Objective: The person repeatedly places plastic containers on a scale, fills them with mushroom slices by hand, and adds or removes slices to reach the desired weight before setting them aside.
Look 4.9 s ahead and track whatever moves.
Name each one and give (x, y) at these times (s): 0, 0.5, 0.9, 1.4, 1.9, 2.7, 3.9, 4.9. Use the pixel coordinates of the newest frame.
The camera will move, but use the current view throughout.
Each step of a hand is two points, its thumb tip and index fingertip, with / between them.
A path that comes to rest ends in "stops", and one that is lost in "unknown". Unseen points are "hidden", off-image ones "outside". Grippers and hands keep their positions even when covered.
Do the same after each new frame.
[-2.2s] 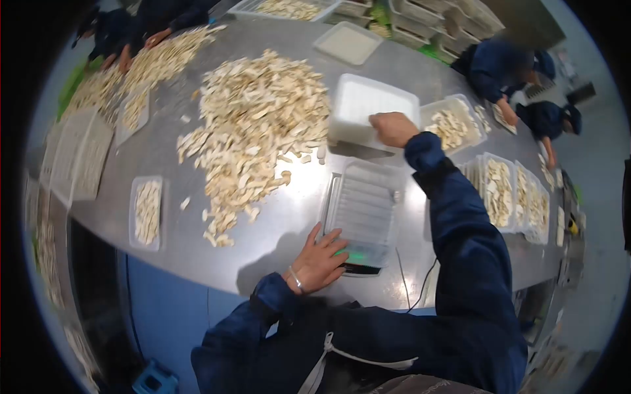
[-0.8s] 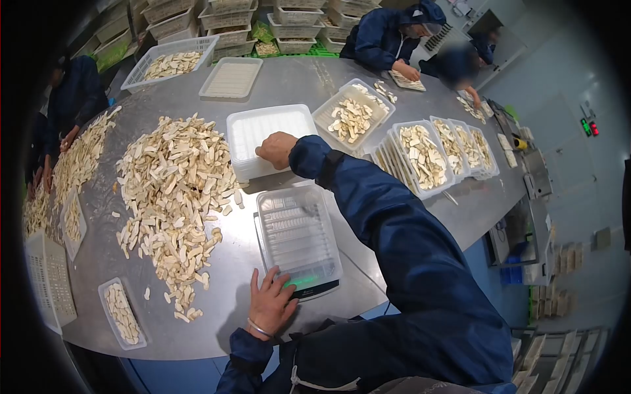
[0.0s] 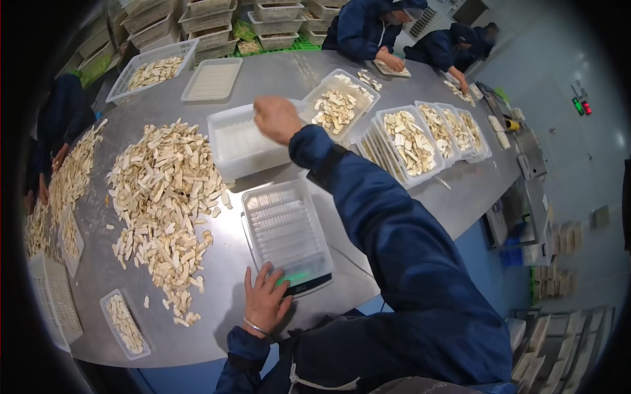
clear plastic tray: (256, 130) (296, 197) (282, 223) (286, 229) stops
left hand: (289, 300)/(287, 284) (286, 290)/(288, 282) (289, 290)/(290, 280) (201, 316)/(201, 309) (169, 334)/(169, 325) (173, 388)/(171, 381) outside (153, 352)/(157, 350)
right hand: (260, 112)/(259, 108) (313, 234)/(312, 234) (296, 261)/(292, 258) (356, 251)/(354, 241) (339, 260)/(336, 238) (323, 261)/(326, 238) (328, 246)/(326, 226) (384, 208)/(388, 199)

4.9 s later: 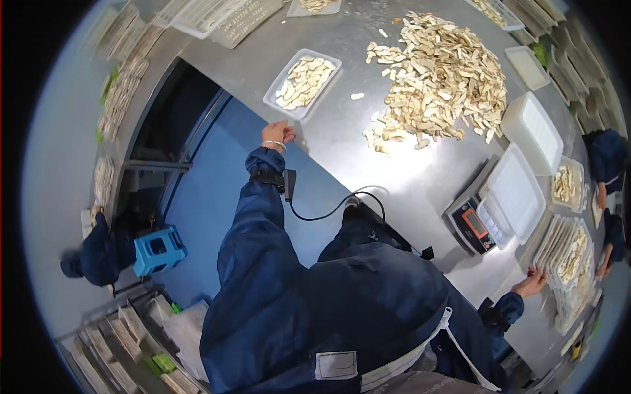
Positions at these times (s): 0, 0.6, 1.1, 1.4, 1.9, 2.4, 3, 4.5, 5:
clear plastic tray: (517, 193) (517, 193) (517, 193) (517, 193) (517, 193) (520, 194) (516, 183) (494, 178) (494, 178)
clear plastic tray: (303, 84) (300, 53) (522, 152) (538, 169) (527, 187) (565, 153) (548, 134) stops
portion of mushroom slices: (304, 83) (302, 53) (528, 156) (542, 177) (518, 204) (515, 199) (515, 180) (496, 176) (496, 176)
left hand: (285, 119)/(287, 123) (270, 89)/(268, 94) (487, 132)/(487, 128) (518, 152)/(517, 148) (515, 167)/(519, 138) (496, 172)/(492, 154) (487, 159)/(486, 153) (377, 73)/(370, 48) (416, 16)/(403, 7)
right hand: (539, 268)/(544, 266) (544, 267)/(552, 261) (555, 223)/(551, 213) (551, 229)/(552, 227) (551, 230)/(554, 230) (577, 195)/(576, 199) (541, 228)/(539, 222) (507, 161)/(517, 136) (432, 153)/(458, 147)

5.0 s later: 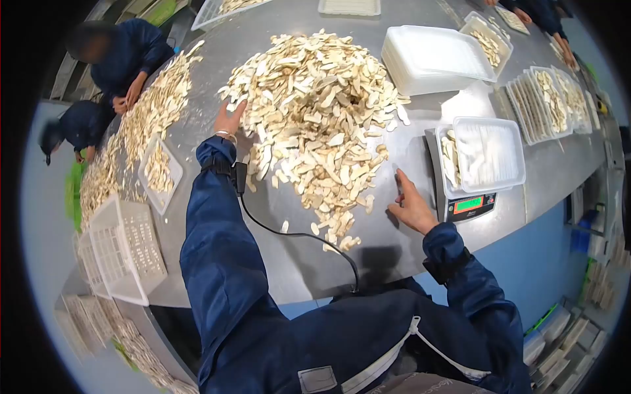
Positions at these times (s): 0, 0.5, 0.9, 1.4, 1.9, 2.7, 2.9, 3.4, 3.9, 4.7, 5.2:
handful of mushroom slices: hidden hidden (329, 165) (321, 160) (321, 168) (482, 149) (475, 148) stops
left hand: (245, 103)/(225, 102) (284, 119)/(272, 108) (287, 188)/(268, 148) (323, 185)/(302, 138) (325, 188)/(312, 149) (496, 162)/(500, 135) (486, 152)/(491, 135) (330, 213)/(312, 198) (323, 207)/(316, 200) (495, 145)/(488, 133) (386, 176)/(381, 169)
right hand: (391, 208)/(401, 173) (388, 199)/(399, 162) (378, 178)/(386, 140) (338, 179)/(336, 139) (339, 189)/(328, 149) (526, 160)/(517, 133) (547, 165)/(539, 145) (545, 186)/(541, 177) stops

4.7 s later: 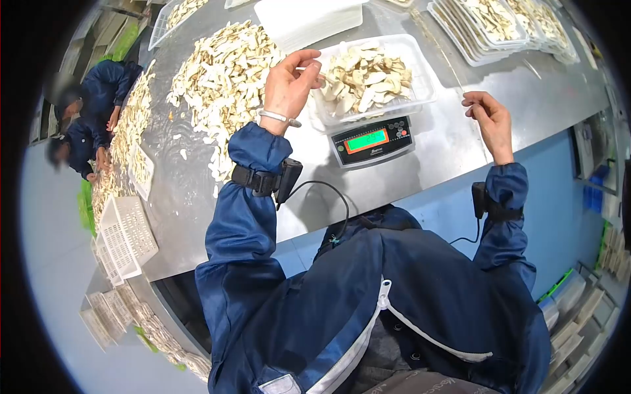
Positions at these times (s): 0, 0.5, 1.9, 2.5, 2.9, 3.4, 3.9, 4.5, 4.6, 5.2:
clear plastic tray: (325, 113) (325, 113) hidden hidden hidden hidden (363, 121) (349, 106) (351, 105) (571, 44)
clear plastic tray: (375, 78) (375, 78) (362, 74) (355, 78) (353, 80) (362, 75) (361, 76) (359, 90) (364, 91) hidden
handful of mushroom slices: (365, 78) (365, 78) (364, 77) (363, 81) (365, 83) (363, 80) (353, 85) (344, 95) (347, 96) hidden
left hand: (317, 64)/(317, 55) (229, 132)/(231, 127) (265, 93)/(258, 78) (342, 96)/(341, 64) (347, 108)/(349, 85) (379, 110)/(383, 82) (302, 105)/(281, 94) (292, 114)/(286, 96) (298, 110)/(295, 92) (444, 38)/(425, 26)
right hand: (476, 106)/(466, 97) (477, 104)/(467, 96) (419, 77)/(417, 71) (412, 80)/(412, 76) (413, 82)/(415, 78) (421, 77)/(418, 66) (414, 75)/(405, 71) (407, 94)/(407, 90) (413, 99)/(413, 95) (601, 98)/(597, 93)

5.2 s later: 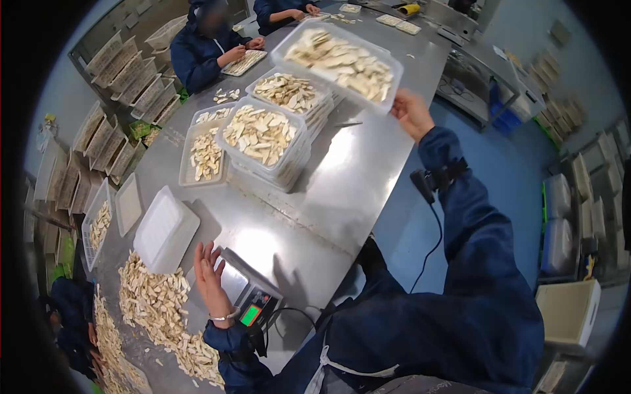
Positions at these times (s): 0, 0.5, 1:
clear plastic tray: (338, 62) (385, 34) (363, 42)
handful of mushroom slices: (340, 63) (385, 35) (363, 43)
left hand: (201, 260)/(200, 243) (219, 199)/(223, 210) (228, 192)/(238, 193)
right hand: (394, 89)/(387, 90) (403, 48)/(405, 49) (384, 54)/(382, 57)

